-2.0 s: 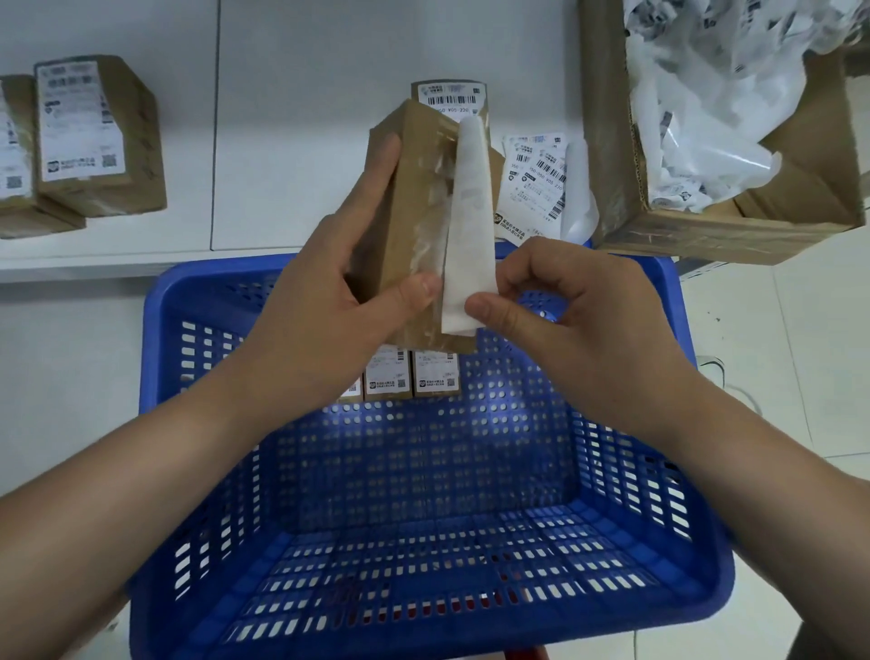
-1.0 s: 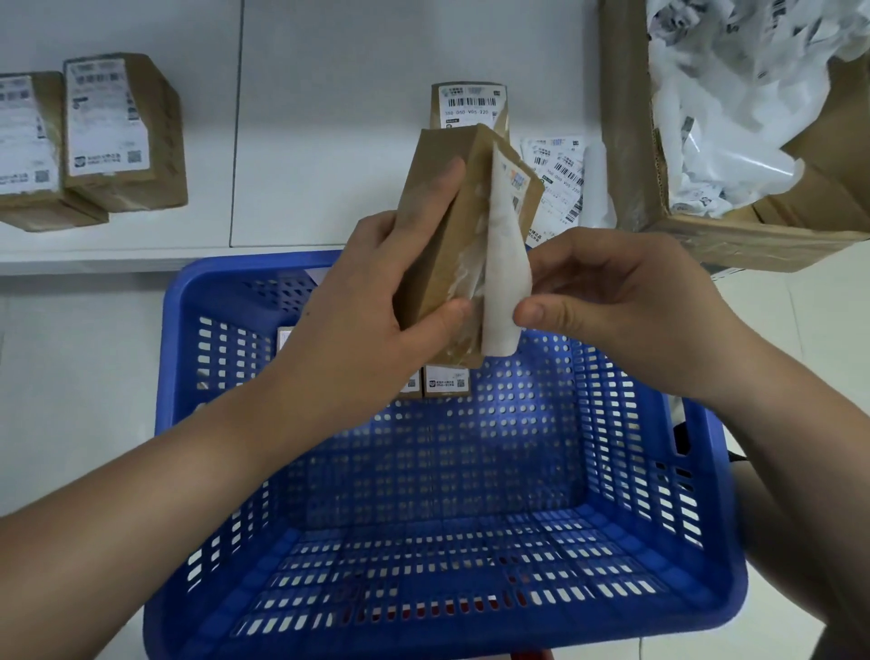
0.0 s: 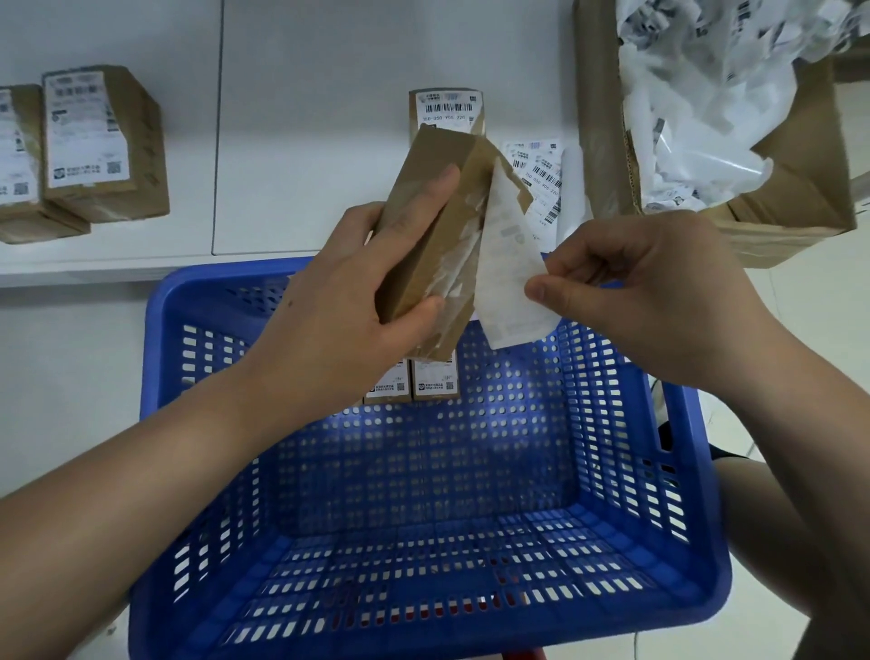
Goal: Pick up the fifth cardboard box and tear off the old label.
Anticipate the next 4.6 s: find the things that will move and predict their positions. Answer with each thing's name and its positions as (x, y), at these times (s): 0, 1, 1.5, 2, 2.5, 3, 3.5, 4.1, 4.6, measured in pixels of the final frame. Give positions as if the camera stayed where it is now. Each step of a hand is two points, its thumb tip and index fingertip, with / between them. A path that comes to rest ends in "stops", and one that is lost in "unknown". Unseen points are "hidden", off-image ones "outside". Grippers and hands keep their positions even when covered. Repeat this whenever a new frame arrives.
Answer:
small taped cardboard box: (438, 242) (448, 259) (439, 249) (409, 234) (479, 272) (451, 306) (441, 325) (455, 311) (379, 236)
old white shipping label: (511, 261) (517, 282) (515, 272) (564, 241) (677, 175) (635, 166) (632, 181) (659, 171) (682, 173)
left hand: (444, 295)/(439, 153) (450, 317)/(443, 178) (437, 289)/(424, 152) (408, 264)/(369, 149) (487, 306)/(454, 168) (469, 336)/(440, 202) (456, 355)/(429, 225) (466, 354)/(417, 216) (368, 258)/(316, 203)
right hand: (530, 284)/(541, 286) (509, 256)/(522, 257) (528, 239)/(550, 259) (582, 220)/(605, 243) (756, 161)/(743, 173) (679, 163)/(670, 176) (647, 170)/(643, 194) (675, 182)/(664, 139) (537, 322)/(526, 267)

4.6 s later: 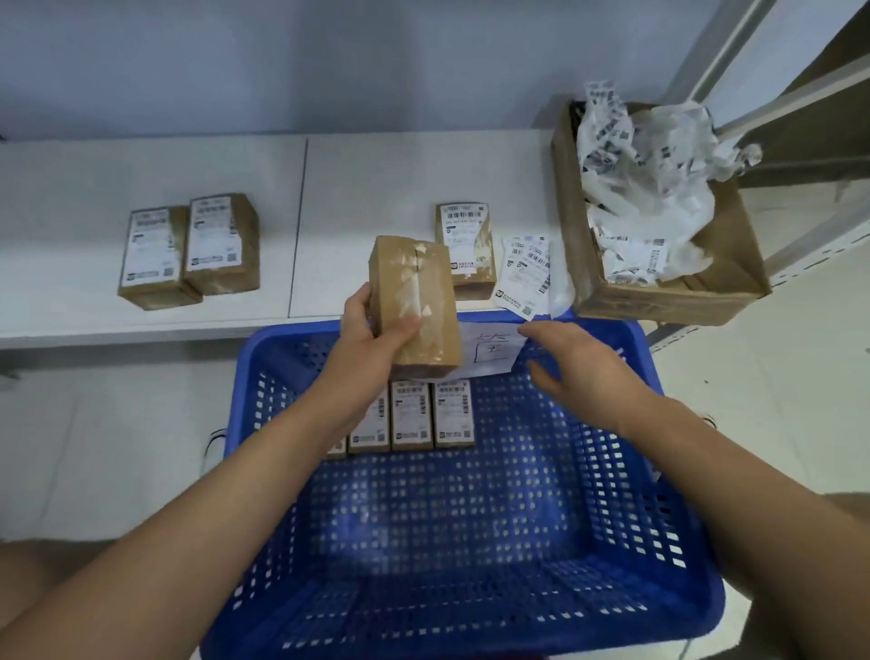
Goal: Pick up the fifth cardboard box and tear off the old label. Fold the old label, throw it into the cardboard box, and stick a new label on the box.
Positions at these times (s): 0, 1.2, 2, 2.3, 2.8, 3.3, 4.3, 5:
small taped cardboard box: (415, 302) (378, 242) (377, 250) stops
new printed shipping label: (523, 278) (528, 280) (534, 294) (529, 281) (501, 267) (479, 339) (468, 331) (469, 334)
left hand: (415, 312)/(379, 279) (427, 275)/(422, 257) (501, 313)/(507, 321) (504, 302)/(513, 309) (477, 303)/(492, 313) (456, 365)/(478, 370) (462, 360)/(480, 367) (464, 358)/(484, 368)
right hand: (532, 361)/(523, 321) (551, 335)/(535, 328) (529, 338)/(532, 308) (522, 321)/(530, 310) (499, 309)/(502, 305) (473, 378)/(477, 374) (483, 354)/(489, 359) (487, 352)/(493, 362)

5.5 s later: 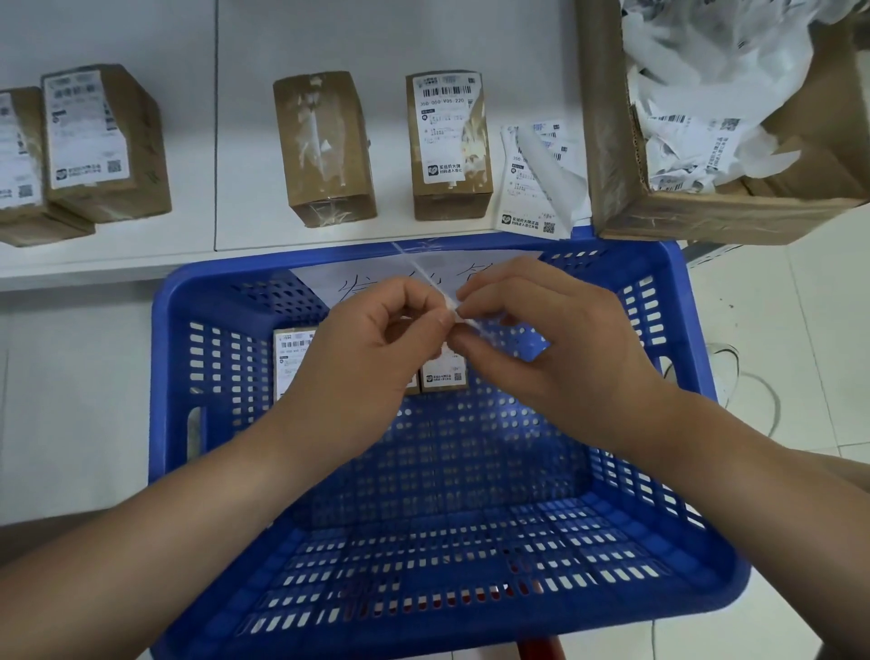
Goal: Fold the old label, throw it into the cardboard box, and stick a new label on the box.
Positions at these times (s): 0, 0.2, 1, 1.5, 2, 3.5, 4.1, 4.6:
new printed shipping label: (435, 283) (427, 252) (430, 271) (451, 250) (470, 283) (527, 277) (521, 278) (530, 251)
translucent label backing paper: hidden hidden hidden hidden (409, 245) (435, 280) (398, 279) (383, 254)
left hand: (440, 310)/(458, 321) (446, 314)/(450, 325) (439, 305)/(447, 308) (451, 303)/(458, 315) (433, 292)/(438, 308) (382, 297)/(384, 300) (337, 279)/(334, 290) (305, 248)/(314, 246)
right hand: (462, 330)/(467, 315) (466, 318)/(469, 310) (482, 299)/(480, 297) (473, 307)/(468, 307) (517, 263)/(511, 272) (595, 256)/(590, 266) (596, 256)/(594, 270) (622, 247)/(619, 253)

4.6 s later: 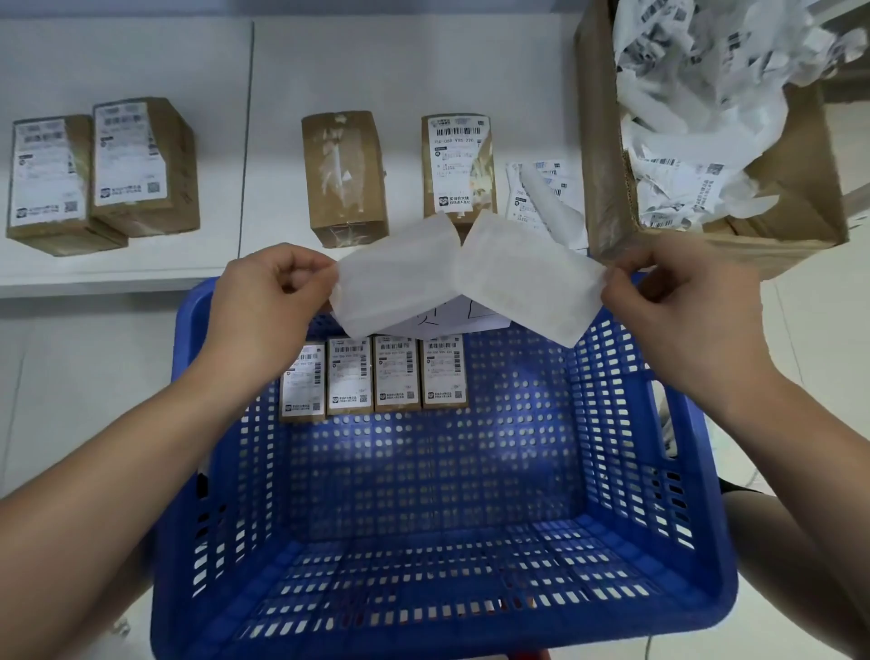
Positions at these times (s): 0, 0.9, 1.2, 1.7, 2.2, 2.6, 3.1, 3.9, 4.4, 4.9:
new printed shipping label: (530, 278) (583, 345) (599, 358) (636, 354) (597, 333) (498, 333) (435, 320) (454, 281) (456, 265) (451, 262)
translucent label backing paper: (397, 275) (491, 234) (687, 142) (699, 131) (684, 134) stops
left hand: (328, 267)/(335, 266) (427, 239)/(432, 235) (628, 148)/(630, 146) (662, 130)/(665, 141) (562, 185)/(569, 207) (420, 332)/(438, 352) (426, 316)/(433, 326) (418, 291)/(417, 289) (418, 278)/(412, 268) (413, 271)/(405, 260)
right hand: (613, 276)/(610, 282) (617, 338)/(627, 345) (633, 347)/(643, 355) (664, 327)/(661, 337) (620, 316)/(636, 329) (522, 338)/(539, 347) (467, 351)/(479, 365) (445, 387)/(456, 370) (492, 283)/(485, 244) (486, 288)/(478, 253)

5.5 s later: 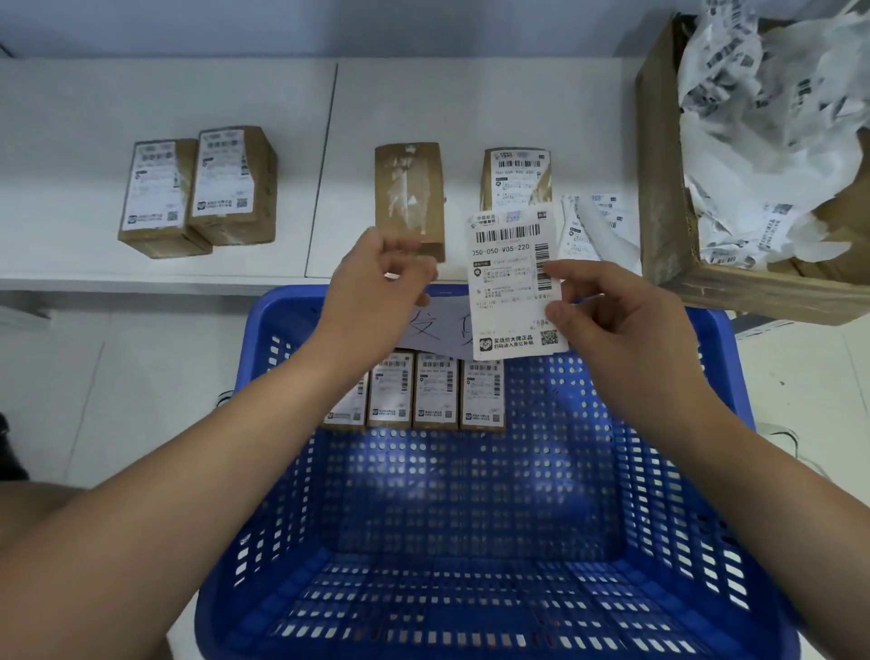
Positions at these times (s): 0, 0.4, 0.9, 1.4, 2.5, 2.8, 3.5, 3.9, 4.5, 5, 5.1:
small taped cardboard box: (409, 197) (412, 201) (414, 201) (417, 176) (466, 271) (468, 287) (471, 282) (476, 285) stops
new printed shipping label: (517, 282) (521, 295) (542, 280) (554, 264) (524, 261) (504, 265) (489, 271) (491, 273) stops
left hand: (429, 254)/(421, 241) (410, 199)/(354, 200) (442, 187)/(387, 209) (453, 162)/(386, 172) (441, 233)/(439, 251) (425, 236)/(445, 257) (434, 237)/(445, 259) (440, 239)/(450, 260) stops
right hand: (552, 304)/(545, 268) (556, 317)/(550, 275) (575, 309)/(571, 270) (591, 293)/(589, 255) (557, 305)/(565, 259) (541, 309)/(546, 264) (522, 309)/(527, 266) (521, 310)/(526, 269) (522, 312)/(524, 274) stops

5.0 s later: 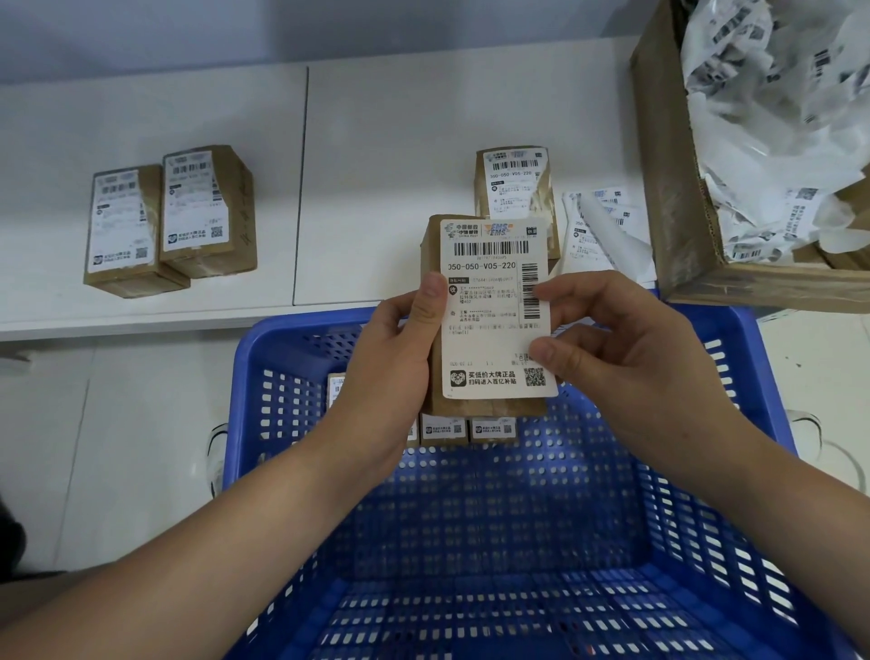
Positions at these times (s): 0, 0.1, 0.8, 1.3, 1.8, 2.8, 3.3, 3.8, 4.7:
small taped cardboard box: (480, 316) (479, 316) (477, 319) (472, 326) (462, 346) (502, 317) (509, 320) (486, 334) (468, 345)
new printed shipping label: (498, 308) (496, 308) (493, 312) (482, 321) (468, 342) (516, 306) (521, 310) (497, 327) (473, 342)
left hand: (439, 278)/(450, 291) (439, 278)/(450, 291) (442, 283)/(443, 295) (437, 289)/(446, 294) (430, 276)/(471, 288) (494, 359)/(492, 308) (526, 412)/(490, 281) (504, 352)/(452, 293) (461, 297)/(429, 298)
right hand: (537, 346)/(536, 302) (537, 346)/(535, 303) (531, 348)/(530, 306) (519, 359)/(518, 314) (500, 389)/(501, 341) (551, 336)/(554, 292) (562, 337)/(561, 286) (532, 374)/(523, 319) (503, 390)/(494, 348)

